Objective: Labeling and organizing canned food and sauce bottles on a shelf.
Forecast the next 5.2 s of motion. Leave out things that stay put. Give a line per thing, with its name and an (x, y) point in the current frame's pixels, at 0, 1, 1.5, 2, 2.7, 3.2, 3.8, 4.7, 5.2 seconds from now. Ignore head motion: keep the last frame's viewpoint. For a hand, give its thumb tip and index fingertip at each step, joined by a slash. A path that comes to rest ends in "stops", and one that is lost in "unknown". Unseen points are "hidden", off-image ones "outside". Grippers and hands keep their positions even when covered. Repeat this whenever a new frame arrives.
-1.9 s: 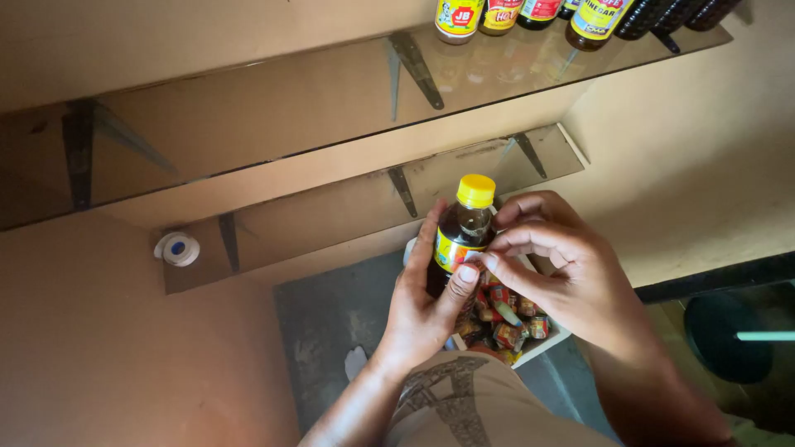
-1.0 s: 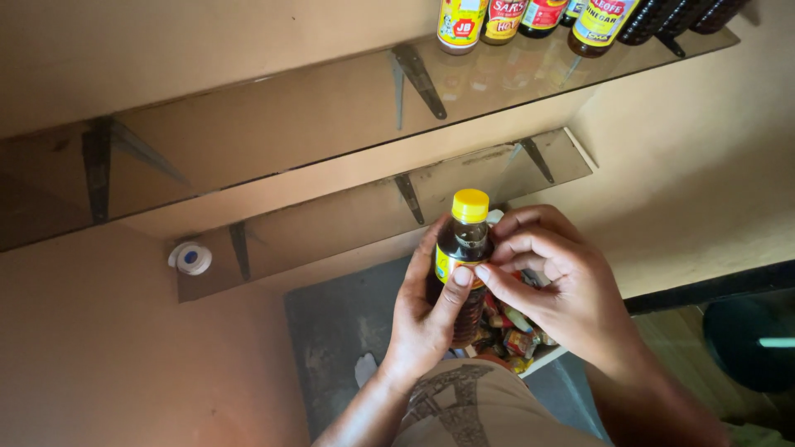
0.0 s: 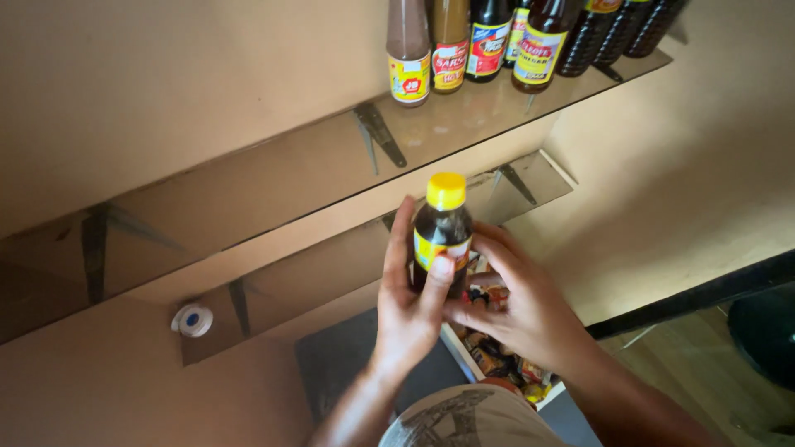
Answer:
dark sauce bottle with yellow cap: (441, 242) (504, 34) hidden hidden hidden hidden (479, 101) stops
red can with blue stripe and pull tab: hidden (533, 351) (533, 351) (533, 351) (533, 351) (553, 343) (504, 278) (340, 193) (343, 185)
white label roll with blue core: (194, 320) (194, 320) (194, 320) (194, 320) (194, 320) (194, 320) (194, 320) (194, 320) (140, 351)
left hand: (448, 257)/(409, 202) (429, 161)/(430, 142) (362, 220)/(353, 206) (422, 307)/(418, 291) (445, 386)/(443, 371) (441, 406)/(437, 390) (482, 336)/(451, 288) (214, 371)/(199, 372) (196, 347)/(182, 331)
right hand: (444, 307)/(451, 232) (476, 83)/(527, 30) (479, 118)/(521, 92) unknown

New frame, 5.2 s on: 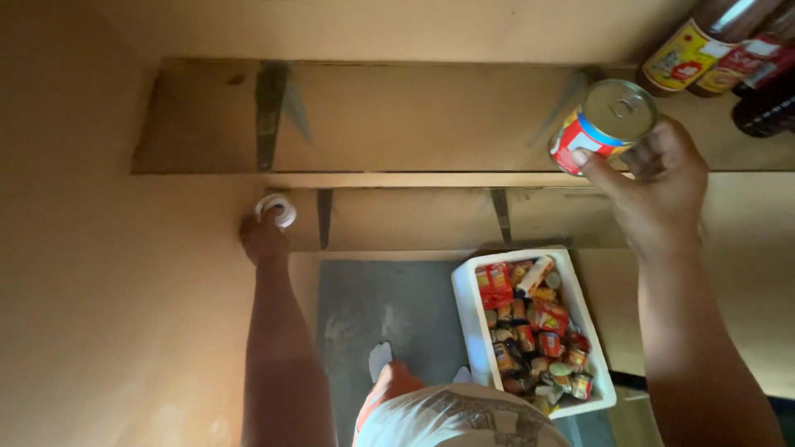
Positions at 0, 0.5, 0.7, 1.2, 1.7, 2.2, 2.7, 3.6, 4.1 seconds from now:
red can with blue stripe and pull tab: (601, 128) (592, 119) (620, 136) stops
white label roll with blue core: (277, 210) (348, 210) (435, 216) (534, 301) (559, 317) (559, 318) (558, 316) (559, 316) (565, 312)
left hand: (282, 226)/(275, 206) (356, 224)/(352, 215) (432, 246)/(428, 233) (546, 339)/(523, 305) (582, 362)/(554, 327) (583, 366)/(554, 330) (585, 365)/(556, 328) (582, 360)/(553, 325) (585, 357)/(556, 321)
right hand: (583, 155)/(617, 138) (569, 153)/(608, 108) (586, 185)/(617, 159) (571, 334)/(580, 316) (597, 355)/(613, 342) (600, 356)/(613, 346) (602, 353)/(611, 340) (599, 350)/(613, 338) (605, 352)/(626, 343)

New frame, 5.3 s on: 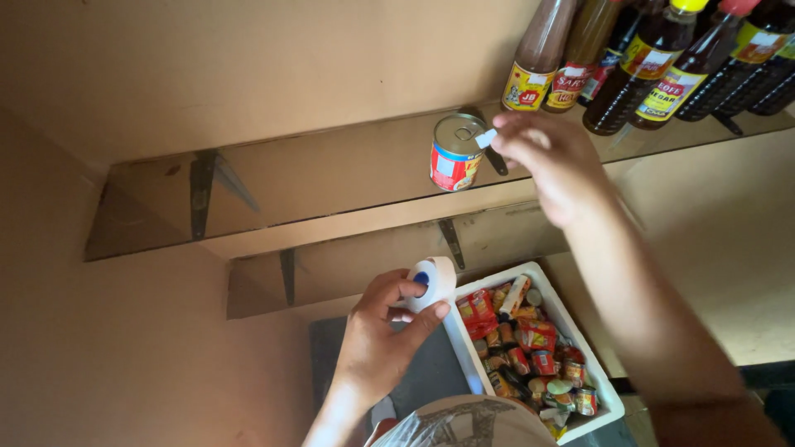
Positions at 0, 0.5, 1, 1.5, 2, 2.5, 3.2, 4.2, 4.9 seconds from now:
red can with blue stripe and pull tab: (457, 153) (457, 153) (457, 153) (457, 153) (457, 153) (446, 158) (459, 156) (465, 238) (456, 234)
white label roll with blue core: (430, 284) (427, 285) (424, 287) (423, 290) (424, 291) (421, 290) (415, 288) (399, 337) (372, 332)
left hand: (442, 309)/(424, 294) (440, 307)/(421, 293) (436, 308)/(417, 295) (435, 309)/(416, 296) (435, 311)/(416, 300) (434, 311)/(417, 298) (426, 308)/(410, 294) (402, 346)/(398, 345) (374, 341)/(372, 342)
right hand: (499, 147)/(500, 140) (468, 189)/(473, 187) (465, 184)/(471, 181) (460, 182)/(470, 180) (454, 183)/(473, 180) (467, 176)/(476, 170) (439, 176)/(483, 124) (451, 248)/(474, 223) (445, 246)/(470, 214)

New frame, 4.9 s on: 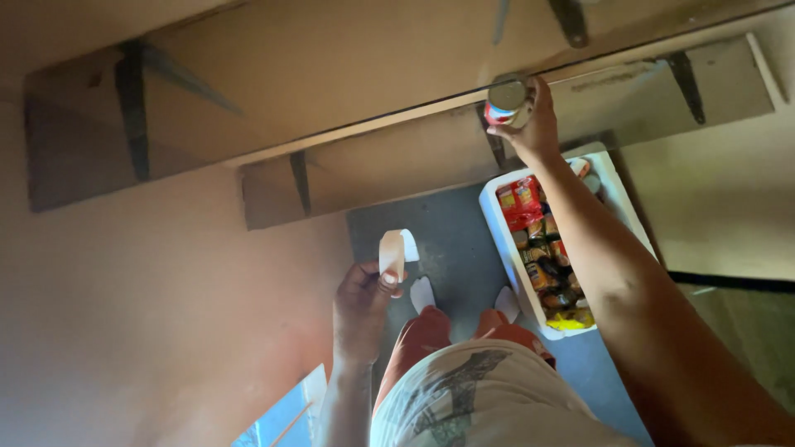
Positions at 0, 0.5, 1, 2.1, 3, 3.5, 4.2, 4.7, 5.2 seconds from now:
white label roll with blue core: (393, 255) (448, 248) (519, 296) (383, 171) (343, 189) (343, 189) (347, 180) (340, 178) (338, 182)
yellow can with blue logo: hidden hidden hidden (566, 251) (365, 285) (355, 255) (352, 215) (346, 218) (343, 228)
left hand: (394, 273)/(392, 268) (458, 249)/(453, 253) (515, 285)/(520, 294) (409, 181)/(383, 164) (343, 268)/(355, 243) (351, 240)/(355, 223) (359, 196)/(347, 182) (347, 199)/(344, 190) (347, 209)/(335, 196)
right hand: (490, 125)/(532, 77) (630, 309)/(639, 306) (575, 328)/(576, 327) (588, 259)/(579, 250) (391, 203)/(388, 199) (377, 185)/(375, 177) (380, 183)/(374, 177) (375, 182)/(354, 164) (359, 177)/(343, 168)

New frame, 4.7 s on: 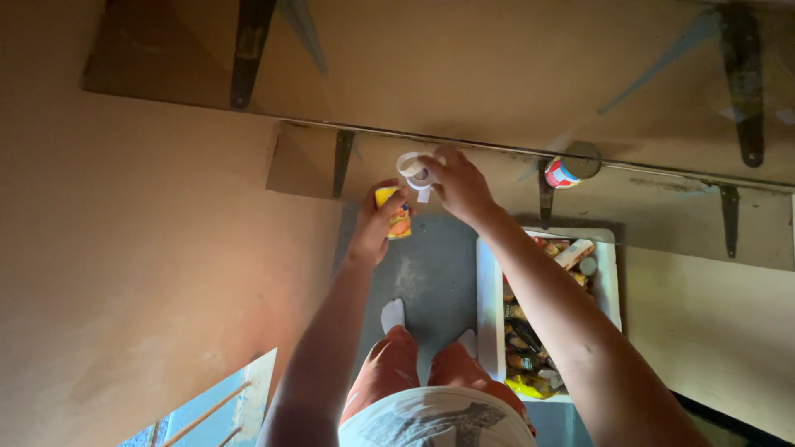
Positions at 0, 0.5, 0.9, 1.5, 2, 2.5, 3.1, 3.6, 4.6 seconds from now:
white label roll with blue core: (416, 171) (409, 173) (408, 169) (418, 170) (418, 170) (420, 171) (416, 176) (433, 181) (433, 181)
yellow can with blue logo: (394, 212) (388, 221) (411, 225) (430, 217) (429, 217) (429, 217) (426, 223) (487, 346) outside
left hand: (406, 194)/(400, 183) (402, 204)/(390, 185) (411, 192)/(411, 185) (426, 183)/(427, 179) (423, 182)/(431, 178) (424, 183)/(431, 181) (420, 191)/(424, 189) (483, 337)/(494, 262) (639, 444)/(664, 388)
right hand: (433, 185)/(421, 159) (419, 175)/(407, 159) (419, 169)/(417, 164) (433, 167)/(431, 163) (432, 187)/(434, 177) (433, 185)/(435, 178) (460, 187)/(459, 180) (558, 349)/(562, 348) outside

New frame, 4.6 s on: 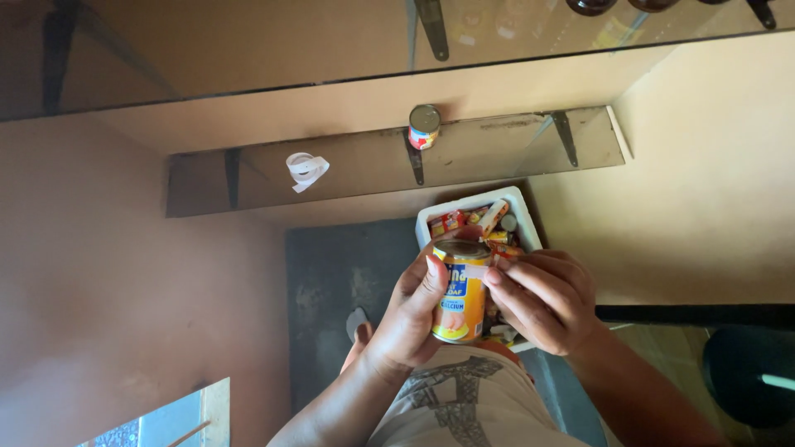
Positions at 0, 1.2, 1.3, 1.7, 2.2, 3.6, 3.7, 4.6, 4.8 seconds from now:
red can with blue stripe and pull tab: (424, 127) (424, 127) (424, 127) (424, 127) (424, 127) (588, 96) (593, 95) (596, 81) (596, 81)
yellow can with blue logo: (460, 292) (455, 290) (455, 291) (474, 263) (535, 229) (629, 88) (633, 89) (630, 76) (630, 76)
left hand: (431, 262)/(469, 230) (456, 265)/(466, 234) (454, 262)/(466, 232) (476, 256)/(464, 211) (517, 229)/(511, 182) (598, 115)/(580, 73) (601, 117)/(577, 77) (402, 157)/(392, 150) (300, 187)/(282, 175)
right hand: (490, 274)/(492, 269) (486, 275)/(480, 260) (493, 272)/(485, 257) (479, 292)/(486, 232) (532, 253)/(540, 205) (608, 103)/(635, 77) (609, 105)/(638, 77) (513, 178)/(520, 164) (405, 174)/(408, 160)

